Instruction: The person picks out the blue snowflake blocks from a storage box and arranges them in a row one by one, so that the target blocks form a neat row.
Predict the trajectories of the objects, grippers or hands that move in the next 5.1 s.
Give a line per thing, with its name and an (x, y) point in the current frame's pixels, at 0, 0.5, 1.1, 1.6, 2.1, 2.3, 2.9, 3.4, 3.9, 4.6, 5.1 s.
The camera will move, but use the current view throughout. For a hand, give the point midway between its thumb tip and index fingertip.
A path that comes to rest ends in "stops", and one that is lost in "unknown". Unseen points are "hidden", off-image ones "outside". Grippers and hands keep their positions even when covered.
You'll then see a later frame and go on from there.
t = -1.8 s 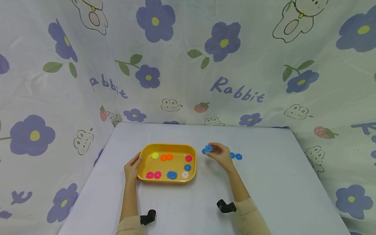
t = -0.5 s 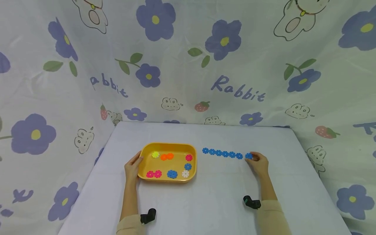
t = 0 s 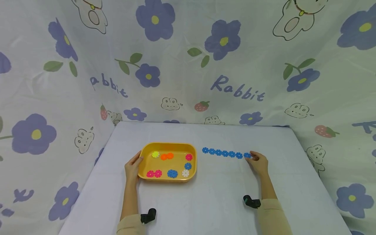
right hand: (247, 156) (248, 156) (246, 155) (246, 157) (247, 157) (243, 156) (207, 156) (177, 158) (167, 162) (163, 173) (162, 178)

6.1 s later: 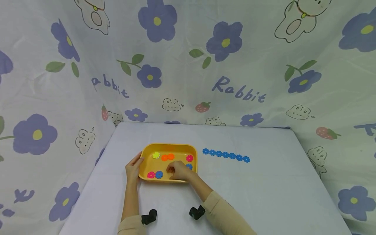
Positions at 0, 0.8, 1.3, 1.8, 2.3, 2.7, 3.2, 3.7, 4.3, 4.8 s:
blue snowflake block: (159, 175) (159, 175) (158, 177) (157, 176) (162, 162) (161, 162) (170, 163) (197, 157) (238, 155) (258, 159)
right hand: (164, 178) (155, 177) (155, 179) (155, 179) (157, 162) (156, 163) (164, 165) (192, 160) (235, 157) (256, 160)

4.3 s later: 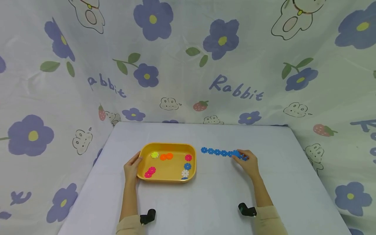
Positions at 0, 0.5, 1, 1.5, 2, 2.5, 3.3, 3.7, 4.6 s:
blue snowflake block: (236, 153) (256, 157) (253, 158) stops
right hand: (233, 155) (254, 158) (252, 159) (251, 158) (251, 158) (252, 158) (224, 155) (194, 159) (175, 156)

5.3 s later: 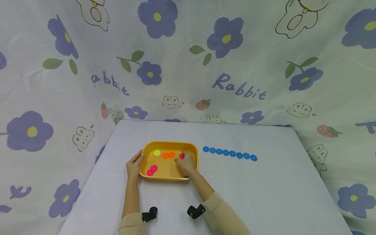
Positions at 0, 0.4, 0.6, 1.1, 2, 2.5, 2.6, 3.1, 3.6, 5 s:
blue snowflake block: (189, 165) (189, 165) (189, 165) (189, 165) (175, 162) (176, 154) (176, 154) (176, 156) (174, 156) (207, 150)
pink snowflake block: (182, 156) (174, 156) (170, 156) stops
right hand: (175, 156) (172, 156) (172, 156) (176, 152) (171, 159) (172, 156) (171, 156) (170, 159) (166, 158) (202, 151)

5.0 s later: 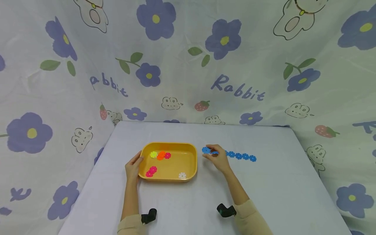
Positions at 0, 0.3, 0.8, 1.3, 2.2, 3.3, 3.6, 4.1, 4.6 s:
blue snowflake block: (206, 150) (222, 150) (247, 152) (261, 156) (260, 158) stops
right hand: (201, 151) (218, 151) (244, 153) (260, 157) (261, 159) (261, 160) (260, 159) stops

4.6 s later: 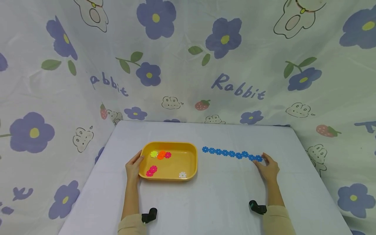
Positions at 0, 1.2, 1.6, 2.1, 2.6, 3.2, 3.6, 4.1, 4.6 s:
blue snowflake block: hidden hidden hidden hidden hidden hidden (171, 174) (161, 164) (161, 164)
white snowflake block: (183, 175) (183, 175) (183, 175) (183, 175) (183, 175) (173, 174) (167, 174) (161, 173) (161, 173)
right hand: (258, 158) (232, 155) (209, 154) (182, 158) (174, 167) (171, 178) (166, 176) (161, 165) (157, 164)

